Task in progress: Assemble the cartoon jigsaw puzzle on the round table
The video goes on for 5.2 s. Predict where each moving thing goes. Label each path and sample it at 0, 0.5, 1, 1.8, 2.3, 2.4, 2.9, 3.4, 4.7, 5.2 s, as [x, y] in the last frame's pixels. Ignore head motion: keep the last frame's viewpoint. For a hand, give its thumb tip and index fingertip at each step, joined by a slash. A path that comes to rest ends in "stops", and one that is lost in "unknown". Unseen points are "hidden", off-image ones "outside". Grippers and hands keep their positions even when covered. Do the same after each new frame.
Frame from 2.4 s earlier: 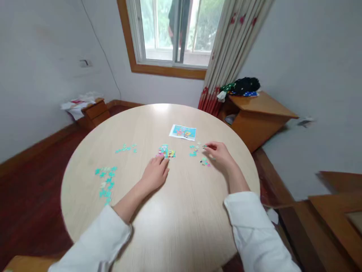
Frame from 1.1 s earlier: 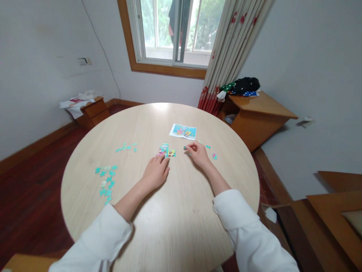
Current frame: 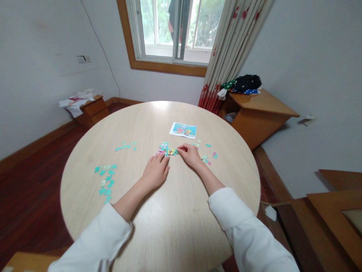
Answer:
left hand: [167, 166]/[170, 159] [167, 167]/[170, 160] [168, 166]/[169, 159] [168, 166]/[169, 159] [167, 167]/[169, 159] [167, 166]/[169, 159] [167, 166]/[169, 159] [167, 166]/[170, 159] [157, 155]/[159, 156] [152, 150]/[151, 151]
right hand: [177, 150]/[176, 151] [177, 151]/[176, 152] [177, 151]/[177, 151] [177, 151]/[180, 151] [178, 152]/[180, 152] [178, 151]/[180, 152] [178, 151]/[180, 152] [187, 144]/[188, 145] [201, 145]/[197, 144] [200, 146]/[196, 145]

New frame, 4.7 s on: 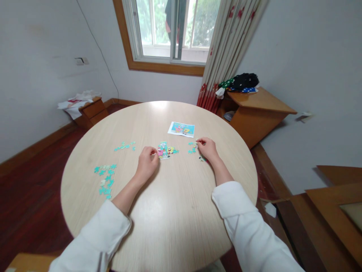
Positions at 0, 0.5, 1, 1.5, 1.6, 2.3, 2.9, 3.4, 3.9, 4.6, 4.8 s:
pale yellow-green jigsaw piece: [196, 147] [196, 147] [195, 147] [194, 147] [194, 147] [168, 151] [164, 154] [156, 153] [158, 157] stops
left hand: [156, 154]/[157, 155] [151, 150]/[150, 150] [144, 150]/[141, 151] [143, 151]/[141, 152] [144, 150]/[142, 151] [165, 152]/[164, 153] [166, 155]/[163, 154] [158, 153]/[156, 153] [158, 156]/[158, 157] stops
right hand: [199, 143]/[195, 143] [198, 144]/[195, 143] [196, 147]/[194, 147] [195, 148]/[194, 148] [195, 148]/[194, 147] [168, 150]/[171, 151] [164, 155]/[165, 156] [167, 160]/[163, 157] stops

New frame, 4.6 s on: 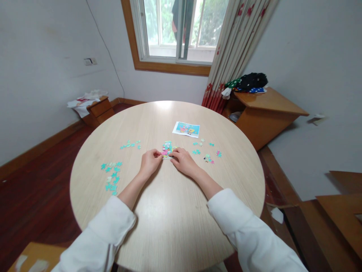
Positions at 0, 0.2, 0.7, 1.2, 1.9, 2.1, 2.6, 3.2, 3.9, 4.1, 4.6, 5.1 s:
left hand: [162, 156]/[162, 157] [162, 155]/[162, 157] [161, 156]/[162, 157] [162, 156]/[161, 159] [156, 153]/[159, 154] [154, 155]/[158, 155] [154, 157]/[158, 158] [155, 158]/[159, 158] [155, 157]/[160, 156] [154, 157]/[159, 155] [153, 156]/[158, 155] [156, 158]/[161, 156]
right hand: [171, 160]/[168, 157] [172, 159]/[168, 157] [172, 159]/[168, 157] [172, 159]/[168, 157] [173, 157]/[169, 151] [178, 153]/[173, 150] [185, 151]/[181, 150] [186, 151]/[183, 152] [185, 152]/[182, 152] [185, 152]/[181, 153] [184, 152]/[181, 153] [187, 151]/[184, 152]

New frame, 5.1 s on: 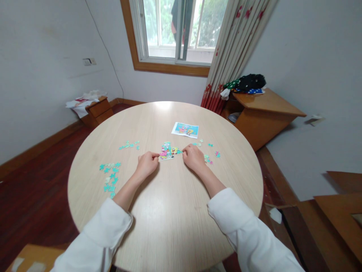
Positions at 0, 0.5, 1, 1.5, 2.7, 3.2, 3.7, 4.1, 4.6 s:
green jigsaw piece with black patch: [206, 159] [206, 159] hidden hidden [205, 159] [205, 158] [205, 158] [203, 156] [183, 154]
right hand: [186, 152]/[183, 153] [184, 152]/[180, 155] [194, 148]/[191, 146] [194, 148]/[191, 147] [205, 160]/[205, 158] [205, 162]/[203, 159] [205, 162]/[205, 158] [201, 160]/[202, 157] [182, 154]/[183, 155]

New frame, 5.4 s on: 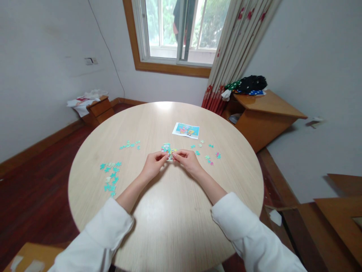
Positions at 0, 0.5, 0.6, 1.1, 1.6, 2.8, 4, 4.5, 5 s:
left hand: [170, 156]/[171, 159] [169, 153]/[168, 159] [169, 154]/[168, 158] [171, 157]/[169, 155] [169, 156]/[166, 156] [165, 163]/[172, 161] stops
right hand: [171, 155]/[172, 158] [167, 162]/[168, 164] [168, 162]/[167, 159] [170, 160]/[167, 156] [174, 155]/[173, 153] [176, 157]/[174, 156] [175, 157]/[172, 157] [175, 157]/[173, 158] [181, 150]/[182, 150]

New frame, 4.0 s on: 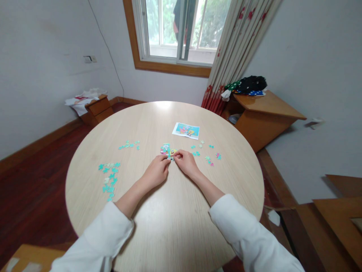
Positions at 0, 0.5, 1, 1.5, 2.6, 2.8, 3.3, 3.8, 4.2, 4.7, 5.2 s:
left hand: [166, 166]/[172, 163] [166, 166]/[173, 164] [166, 166]/[173, 163] [171, 168]/[174, 161] [173, 169]/[173, 158] [172, 169]/[173, 159] [170, 165]/[172, 160] [157, 156]/[159, 158] [151, 154]/[151, 156] stops
right hand: [175, 158]/[172, 157] [175, 158]/[173, 159] [181, 150]/[182, 151] [181, 151]/[181, 152] [180, 152]/[181, 152] stops

